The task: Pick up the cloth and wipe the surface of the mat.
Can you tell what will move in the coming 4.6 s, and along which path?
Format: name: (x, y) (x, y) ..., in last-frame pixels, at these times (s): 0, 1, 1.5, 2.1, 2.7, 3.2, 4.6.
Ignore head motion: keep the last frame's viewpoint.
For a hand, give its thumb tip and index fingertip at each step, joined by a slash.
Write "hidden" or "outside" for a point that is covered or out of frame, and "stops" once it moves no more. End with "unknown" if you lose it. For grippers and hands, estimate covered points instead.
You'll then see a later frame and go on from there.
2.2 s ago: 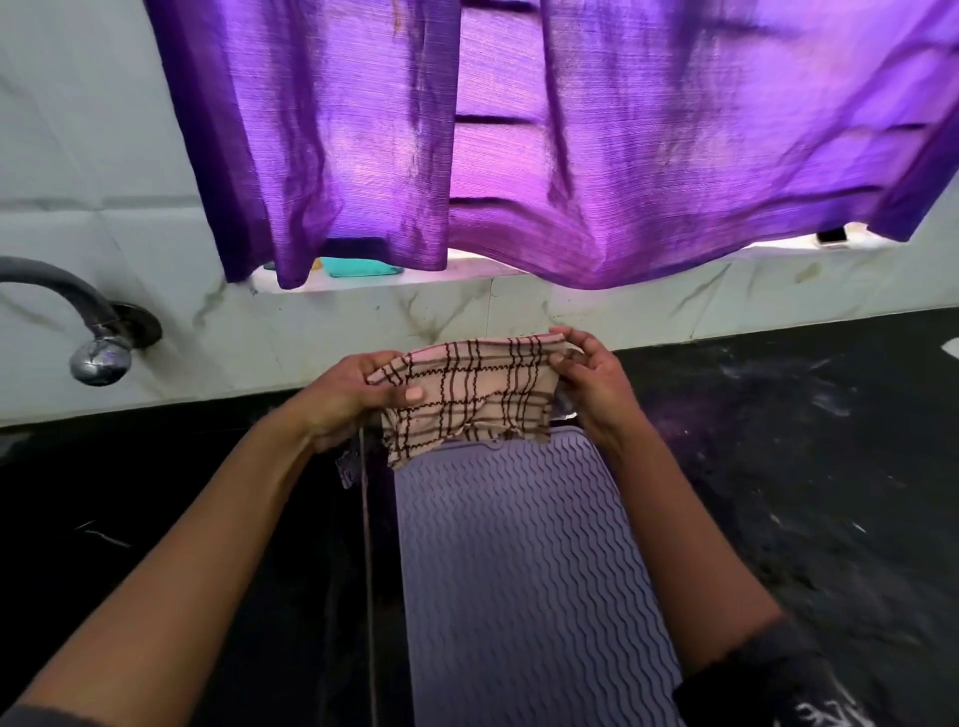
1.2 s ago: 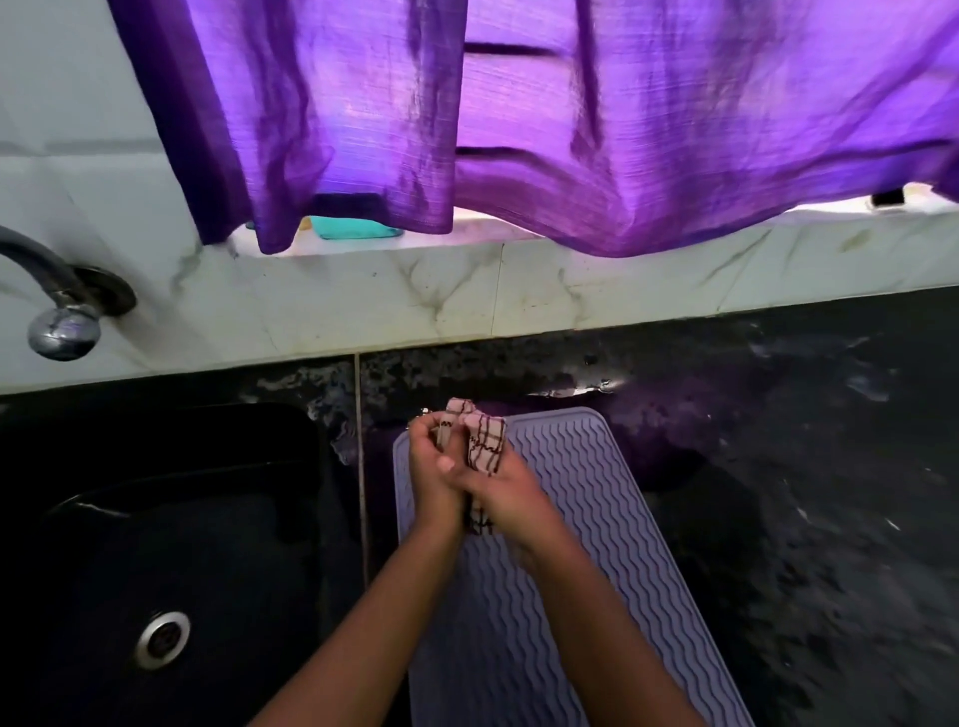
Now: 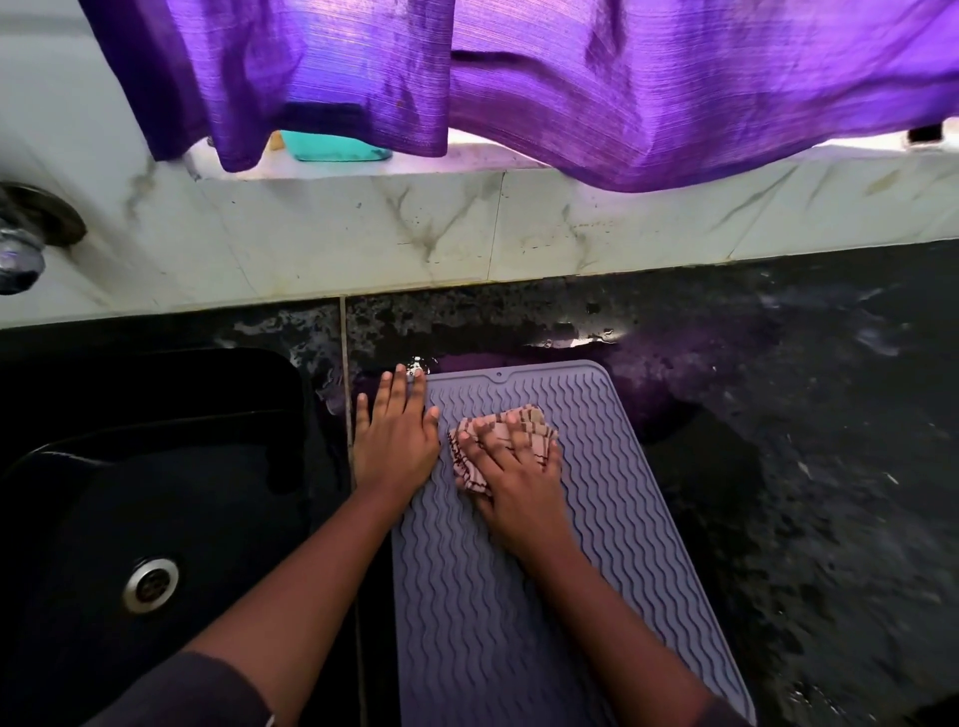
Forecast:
pink checked cloth: (503, 447) (499, 487) (495, 404) (513, 527) (506, 532) (513, 489) (500, 568)
right hand: (457, 478)/(464, 439) (469, 534)/(461, 492) (464, 428)/(461, 390) (456, 590)/(475, 489) (489, 511)/(492, 493) (482, 499)/(496, 458) (460, 589)/(473, 539)

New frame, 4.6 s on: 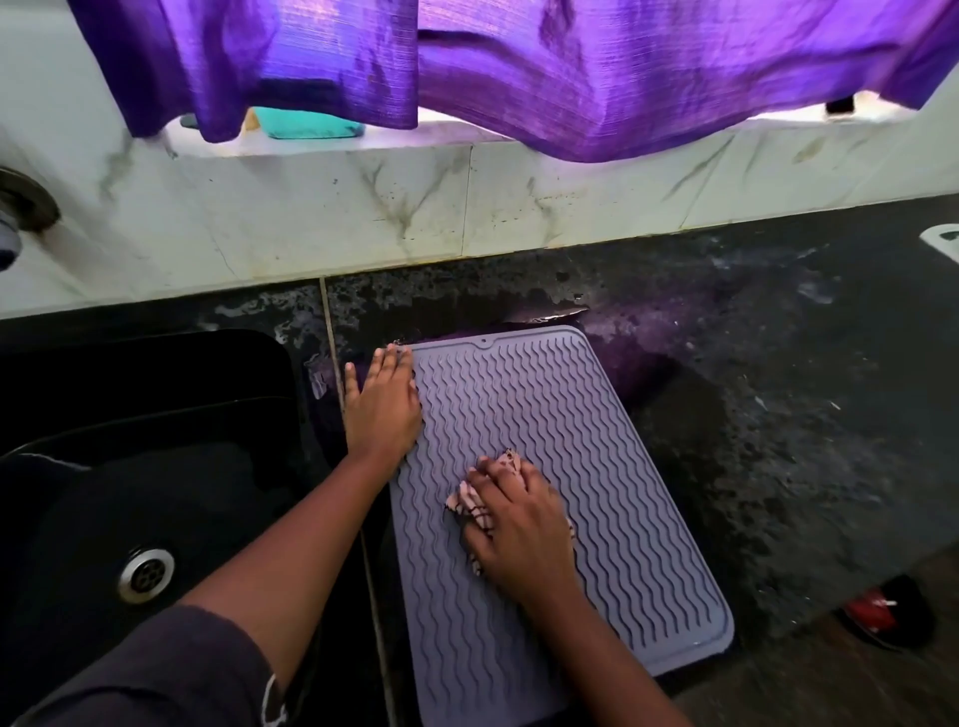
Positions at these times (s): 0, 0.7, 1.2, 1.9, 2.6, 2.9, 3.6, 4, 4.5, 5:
pink checked cloth: (498, 502) (489, 485) (504, 564) (527, 595) (467, 453) (409, 372) (405, 376) (401, 445) (423, 478) (430, 459)
left hand: (407, 377)/(401, 340) (407, 408)/(398, 371) (432, 435)/(424, 387) (421, 443)/(400, 399) (377, 407)/(376, 374) (370, 401)/(365, 355) (355, 387)/(368, 353) stops
right hand: (463, 522)/(470, 482) (450, 498)/(458, 448) (463, 566)/(470, 515) (504, 592)/(512, 536) (455, 450)/(459, 456) (375, 373)/(396, 342) (370, 382)/(385, 356) (380, 428)/(391, 424) (385, 490)/(400, 448) (391, 471)/(411, 426)

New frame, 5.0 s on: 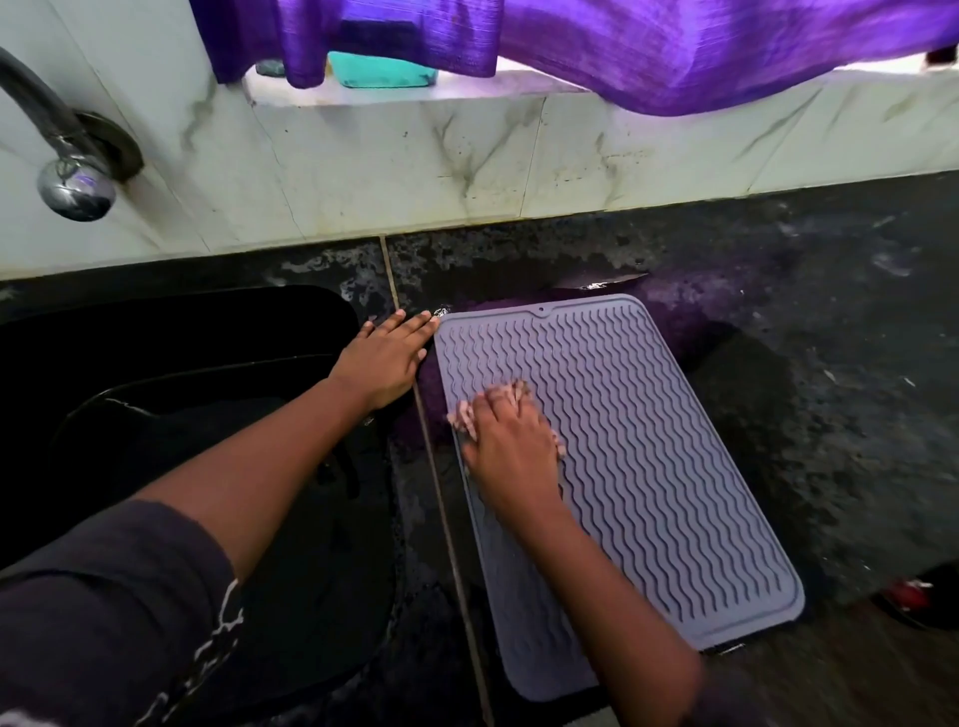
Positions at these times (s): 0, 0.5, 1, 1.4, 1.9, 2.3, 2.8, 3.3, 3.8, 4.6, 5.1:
pink checked cloth: (501, 418) (491, 392) (496, 426) (514, 524) (530, 579) (502, 537) (515, 664) (515, 320) (476, 413) (500, 448) (532, 450)
left hand: (423, 347)/(436, 312) (435, 356)/(436, 315) (451, 385)/(454, 344) (460, 384)/(453, 338) (468, 392)/(459, 350) (480, 429)/(465, 381) (482, 427)/(466, 381) (444, 372)/(438, 335) (432, 366)/(439, 331) (460, 378)/(440, 337) (468, 384)/(438, 337)
right hand: (464, 428)/(481, 386) (458, 403)/(474, 369) (463, 444)/(479, 401) (489, 548)/(495, 507) (503, 656)/(510, 594) (489, 614)/(494, 549) (573, 710)/(506, 619) (517, 331)/(541, 312) (480, 420)/(465, 394) (494, 495)/(476, 429) (545, 476)/(524, 453)

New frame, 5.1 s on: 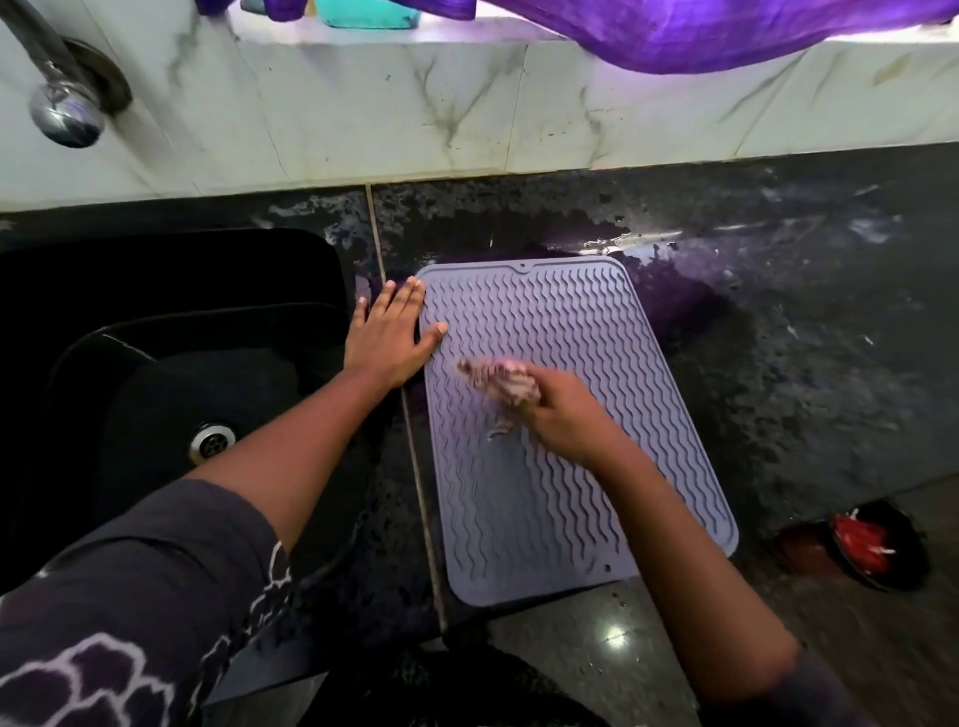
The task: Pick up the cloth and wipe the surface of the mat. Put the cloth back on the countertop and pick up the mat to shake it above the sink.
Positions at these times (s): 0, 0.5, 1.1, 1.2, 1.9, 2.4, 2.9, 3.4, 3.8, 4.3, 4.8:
pink checked cloth: (502, 390) (498, 556) (687, 468) (714, 370) (697, 317) (690, 296) (704, 311) stops
grey ribbed silicone mat: (559, 408) (559, 408) (559, 408) (559, 408) (559, 408) (559, 408) (550, 410) (559, 384) (85, 79) outside outside
left hand: (441, 322)/(415, 278) (446, 322)/(416, 279) (459, 316)/(451, 270) (473, 304)/(466, 257) (482, 293)/(463, 270) (477, 293)/(456, 266) (446, 275)/(435, 241) (398, 200)/(388, 198) outside outside unknown
right hand: (499, 396)/(482, 376) (498, 606)/(458, 546) (686, 465)/(671, 451) (712, 360)/(708, 349) (699, 307)/(723, 272) (701, 312)/(699, 290) (622, 253)/(607, 233) (624, 186)/(617, 188) outside outside outside

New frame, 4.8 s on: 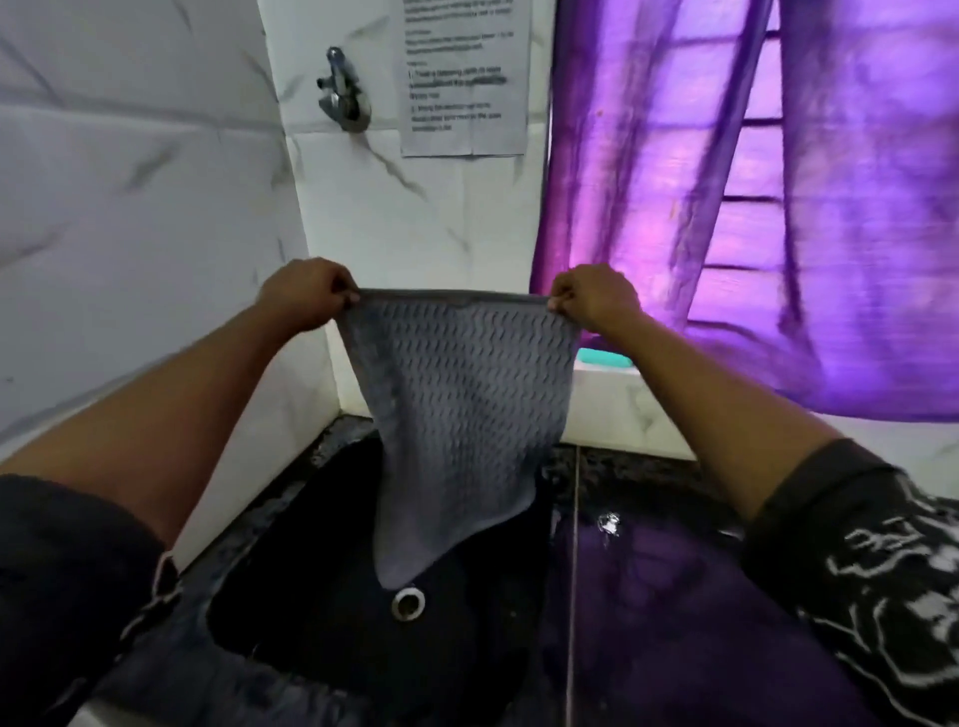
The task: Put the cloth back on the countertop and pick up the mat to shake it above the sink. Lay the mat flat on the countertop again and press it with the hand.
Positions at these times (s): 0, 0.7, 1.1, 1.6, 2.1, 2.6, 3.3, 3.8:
grey ribbed silicone mat: (457, 420) (792, 577) (707, 573) (691, 582) (697, 575) (713, 666) (704, 682) (704, 682)
left hand: (356, 294)/(356, 289) (611, 337)/(608, 334) (616, 426)/(615, 421) (623, 582)/(601, 549) (605, 642)/(605, 655) outside (664, 577)/(629, 536) (676, 570)/(640, 526)
right hand: (555, 303)/(552, 298) outside (797, 440)/(787, 431) (803, 598)/(816, 579) (855, 715)/outside outside (725, 586)/(744, 554) (715, 577)/(735, 541)

